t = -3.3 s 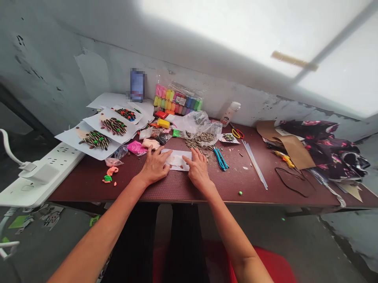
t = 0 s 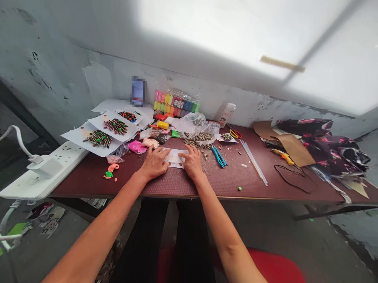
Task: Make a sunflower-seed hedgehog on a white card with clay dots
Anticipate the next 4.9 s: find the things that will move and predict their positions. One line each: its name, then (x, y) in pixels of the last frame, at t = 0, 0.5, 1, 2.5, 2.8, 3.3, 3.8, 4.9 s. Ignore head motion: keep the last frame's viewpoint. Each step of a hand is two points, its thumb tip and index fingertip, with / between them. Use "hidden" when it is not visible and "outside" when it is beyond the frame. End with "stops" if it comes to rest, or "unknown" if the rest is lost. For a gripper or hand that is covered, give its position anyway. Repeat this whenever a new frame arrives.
left hand: (165, 161)/(172, 151) (166, 161)/(173, 151) (166, 161)/(172, 151) (165, 162)/(173, 151) (163, 153)/(171, 145) (170, 147)/(170, 149) (171, 148)/(171, 150) (176, 148)/(179, 151)
right hand: (182, 159)/(177, 155) (188, 157)/(180, 153) (188, 158)/(180, 157) (191, 156)/(184, 154) (191, 157)/(185, 155) (197, 152)/(190, 150) (191, 146)/(183, 143) (190, 159)/(182, 158)

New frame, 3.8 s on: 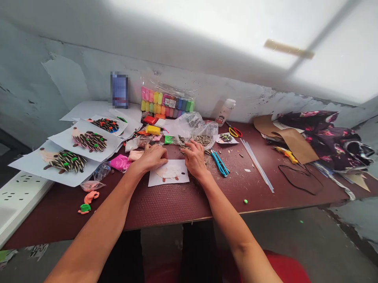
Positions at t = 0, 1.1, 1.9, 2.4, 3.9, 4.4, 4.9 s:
left hand: (165, 159)/(165, 160) (170, 158)/(174, 161) (174, 181)/(173, 167) (173, 180)/(173, 168) (174, 181)/(174, 168) (172, 179)/(174, 168) (174, 164)/(175, 164)
right hand: (187, 154)/(178, 151) (187, 170)/(178, 169) (187, 171)/(178, 171) (187, 171)/(178, 170) (187, 171)/(177, 167) (185, 174)/(175, 174) (183, 178)/(175, 175)

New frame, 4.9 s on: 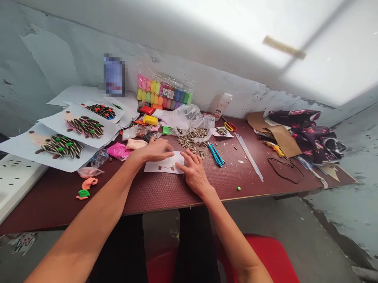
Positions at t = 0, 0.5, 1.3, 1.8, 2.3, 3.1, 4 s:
left hand: (173, 153)/(173, 154) (168, 149)/(173, 152) (167, 149)/(171, 149) (166, 147)/(167, 149) stops
right hand: (182, 168)/(174, 165) (182, 168)/(172, 166) (185, 167)/(176, 165) (184, 167)/(173, 163) (184, 167)/(171, 162) (177, 161)/(168, 158) (181, 161)/(171, 158)

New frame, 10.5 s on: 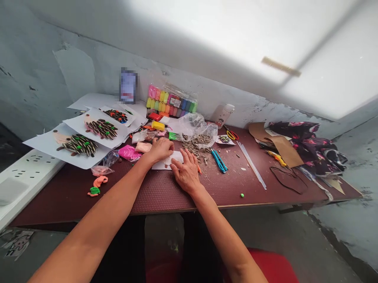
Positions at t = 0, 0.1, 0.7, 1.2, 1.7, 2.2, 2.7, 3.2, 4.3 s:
right hand: (171, 165)/(170, 160) (171, 165)/(170, 161) (176, 164)/(176, 162) (176, 163)/(177, 160) (176, 161)/(176, 158) (189, 159)/(184, 153) (187, 165)/(178, 161) (184, 166)/(173, 161) (179, 160)/(170, 156)

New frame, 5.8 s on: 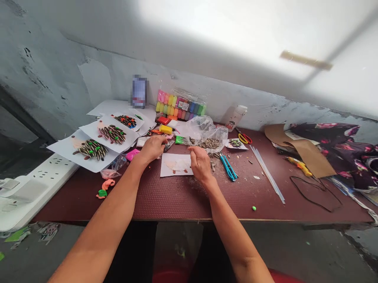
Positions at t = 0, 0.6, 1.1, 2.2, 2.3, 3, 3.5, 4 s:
left hand: (162, 145)/(167, 144) (162, 148)/(170, 143) (154, 138)/(160, 136) (156, 143)/(158, 138) (159, 143)/(158, 141) (162, 132)/(164, 132) (174, 140)/(171, 139) (173, 141)/(171, 142)
right hand: (192, 151)/(185, 149) (178, 144)/(177, 148) (182, 144)/(176, 144) (170, 151)/(173, 157) (170, 151)/(174, 157) (177, 145)/(177, 136) (179, 139)/(177, 147) (177, 143)/(176, 149)

